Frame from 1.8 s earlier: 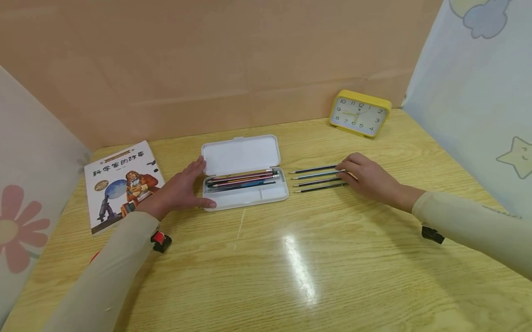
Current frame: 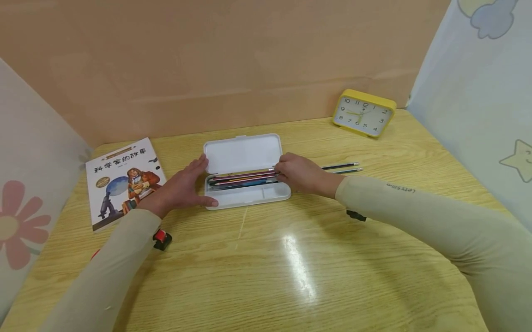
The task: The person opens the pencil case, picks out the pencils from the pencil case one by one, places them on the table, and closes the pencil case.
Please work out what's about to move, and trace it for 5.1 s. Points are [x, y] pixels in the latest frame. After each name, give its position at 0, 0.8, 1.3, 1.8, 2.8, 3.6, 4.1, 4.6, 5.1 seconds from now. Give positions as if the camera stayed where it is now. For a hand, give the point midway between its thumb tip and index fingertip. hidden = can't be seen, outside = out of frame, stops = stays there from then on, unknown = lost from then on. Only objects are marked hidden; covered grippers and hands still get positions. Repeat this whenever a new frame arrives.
red and black striped pencil: [245, 179] [246, 178] [245, 179] [246, 178] [258, 180] [305, 193] [332, 194] stops
right hand: [281, 178] [282, 177] [281, 176] [282, 175] [297, 178] [345, 191] [373, 194] stops

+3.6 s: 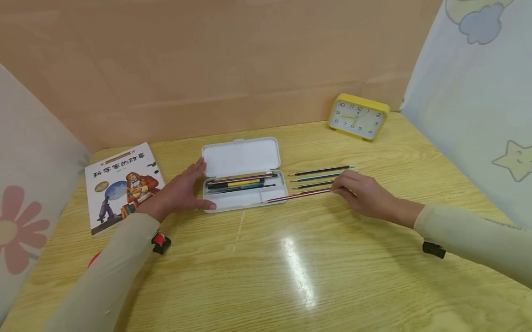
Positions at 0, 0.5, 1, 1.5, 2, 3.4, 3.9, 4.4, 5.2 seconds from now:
red and black striped pencil: [301, 195] [328, 195] [330, 195] [330, 195] [330, 196] [326, 197] hidden hidden hidden
right hand: [340, 192] [368, 194] [370, 193] [370, 193] [369, 194] [329, 187] [292, 185] [279, 177] [279, 177]

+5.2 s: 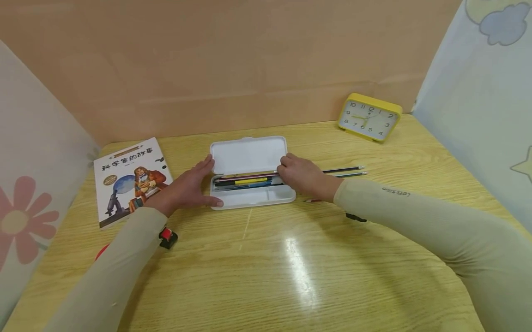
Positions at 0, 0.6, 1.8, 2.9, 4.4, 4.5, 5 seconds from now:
red striped pencil: [249, 177] [249, 176] [249, 177] [288, 197] [343, 205] stops
right hand: [287, 176] [289, 175] [290, 174] [332, 196] [387, 205] stops

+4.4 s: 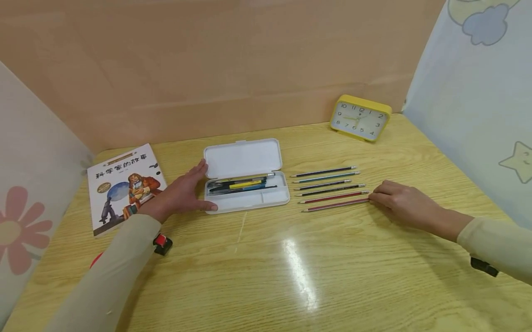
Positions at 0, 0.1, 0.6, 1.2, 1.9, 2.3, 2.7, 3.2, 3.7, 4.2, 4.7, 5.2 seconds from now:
right hand: [378, 204] [378, 204] [378, 203] [371, 201] [317, 202] [298, 199] [286, 185] [279, 180] [280, 175] [279, 176] [279, 177] [290, 176]

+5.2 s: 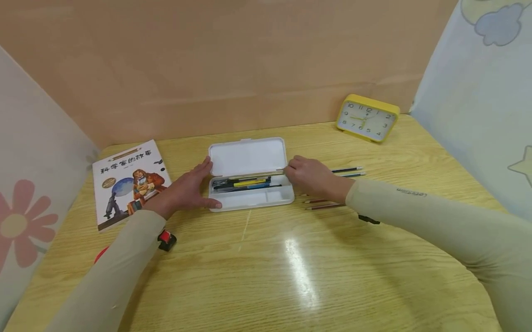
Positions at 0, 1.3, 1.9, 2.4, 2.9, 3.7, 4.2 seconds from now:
pale yellow pencil: [257, 173] [296, 215] [322, 217] [338, 214] stops
right hand: [295, 175] [335, 210] [358, 218] [376, 216] [379, 214] [353, 180] [297, 141]

